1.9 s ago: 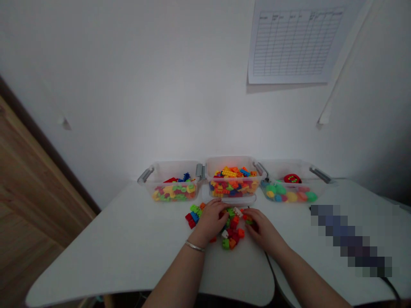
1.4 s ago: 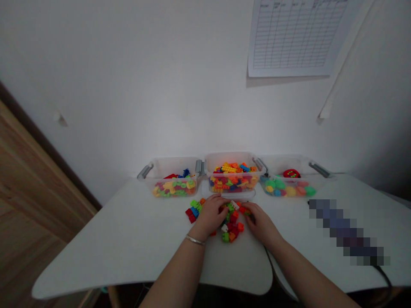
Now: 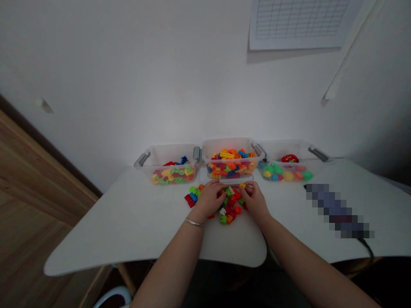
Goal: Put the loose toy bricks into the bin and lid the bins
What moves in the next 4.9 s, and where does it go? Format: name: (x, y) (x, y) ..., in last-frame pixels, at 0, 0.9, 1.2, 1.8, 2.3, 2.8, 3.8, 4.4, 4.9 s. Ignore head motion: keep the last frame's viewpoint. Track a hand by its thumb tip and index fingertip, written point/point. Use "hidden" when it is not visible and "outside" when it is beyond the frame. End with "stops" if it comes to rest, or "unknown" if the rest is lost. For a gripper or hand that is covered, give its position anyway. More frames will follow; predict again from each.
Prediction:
small yellow brick: (242, 187) (250, 144) hidden hidden hidden hidden hidden hidden hidden
small red brick: (245, 205) (245, 205) (245, 205) (245, 205) (246, 204) (248, 199) (252, 148) (236, 154) hidden
right hand: (240, 188)/(243, 186) (247, 147)/(252, 145) (250, 150)/(250, 145) (241, 202)/(239, 191) (242, 205)/(239, 195) (243, 199)/(242, 199) (253, 147)/(254, 147) (238, 150)/(236, 146) (246, 182)/(244, 177)

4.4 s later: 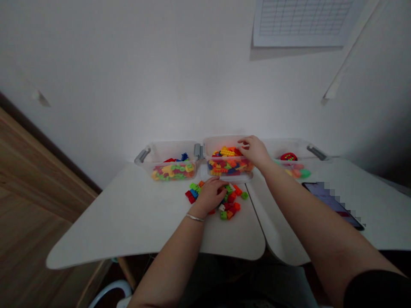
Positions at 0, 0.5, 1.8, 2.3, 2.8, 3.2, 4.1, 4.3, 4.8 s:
small lime green brick: (245, 195) (245, 195) (245, 195) (252, 165) (245, 144) hidden hidden hidden hidden
right hand: (239, 147)/(237, 143) (247, 179)/(245, 174) (245, 195)/(244, 193) (252, 167)/(257, 164) (245, 147)/(246, 146) (242, 147)/(245, 151) (241, 197)/(231, 186) (240, 197)/(234, 187) (241, 197)/(237, 187)

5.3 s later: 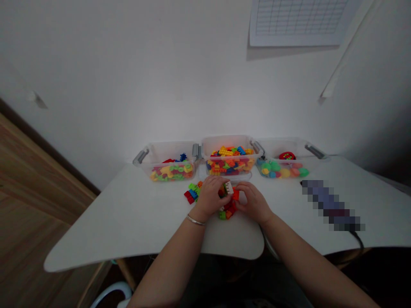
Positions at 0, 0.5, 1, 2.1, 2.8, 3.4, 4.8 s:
orange brick: (236, 195) (245, 184) (253, 149) (248, 152) stops
white brick: (229, 187) (227, 187) (227, 187) (224, 186) (207, 166) (213, 149) hidden
left hand: (229, 195)/(230, 182) (228, 194)/(227, 182) (229, 194)/(228, 184) (227, 193)/(225, 179) (212, 170)/(201, 159) (218, 152)/(211, 147) (231, 194)/(229, 182)
right hand: (238, 199)/(234, 190) (244, 188)/(247, 184) (252, 154)/(256, 151) (235, 192)/(234, 183) (229, 202)/(225, 187) (231, 201)/(226, 187) (235, 198)/(234, 179)

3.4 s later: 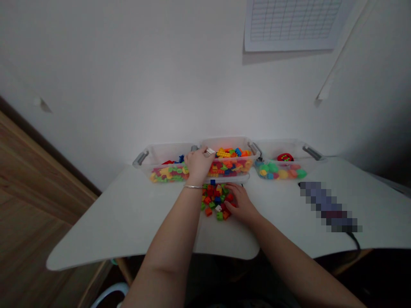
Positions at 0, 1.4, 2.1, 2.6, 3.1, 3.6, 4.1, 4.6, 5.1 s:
lime green brick: (225, 191) (226, 190) (215, 178) (209, 156) (215, 151) (216, 155) stops
left hand: (214, 154)/(208, 149) (227, 195)/(225, 183) (216, 181)/(213, 172) (211, 163)/(202, 149) (216, 154)/(211, 146) (214, 162)/(209, 150) (221, 190)/(224, 185) (220, 195)/(220, 185) (221, 194)/(220, 187)
right hand: (227, 202)/(223, 188) (231, 199)/(230, 181) (231, 200)/(228, 183) (229, 203)/(222, 190) stops

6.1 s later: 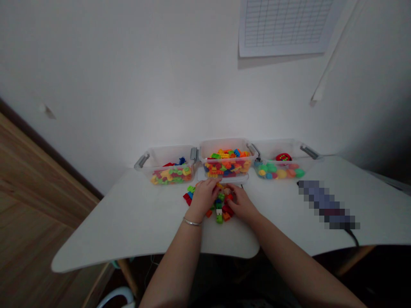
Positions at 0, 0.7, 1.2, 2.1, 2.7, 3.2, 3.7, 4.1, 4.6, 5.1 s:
yellow brick: (220, 187) (228, 189) (219, 180) (206, 153) hidden hidden hidden hidden hidden hidden
red brick: hidden hidden hidden (230, 190) (230, 190) (230, 190) (230, 190) (227, 191) (217, 158) (213, 151)
left hand: (218, 188)/(222, 180) (226, 194)/(227, 186) (219, 185)/(220, 177) (209, 155)/(206, 150) (217, 159)/(214, 159) (221, 169)/(222, 162) (230, 195)/(231, 188) (230, 196)/(229, 190) (216, 163)/(218, 155) (213, 153)/(211, 145)

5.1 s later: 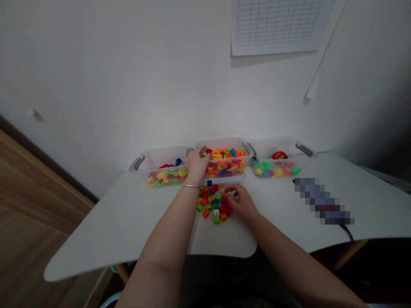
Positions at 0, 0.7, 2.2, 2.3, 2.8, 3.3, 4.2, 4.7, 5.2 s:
small blue brick: (209, 183) (209, 183) (209, 186) (211, 184) (203, 163) hidden hidden hidden hidden
left hand: (208, 154)/(206, 146) (206, 169)/(209, 163) (207, 188)/(209, 186) (207, 185)/(209, 184) (202, 163)/(201, 162) (202, 152)/(203, 151) (207, 190)/(206, 186) (209, 191)/(209, 186) (196, 190)/(196, 189)

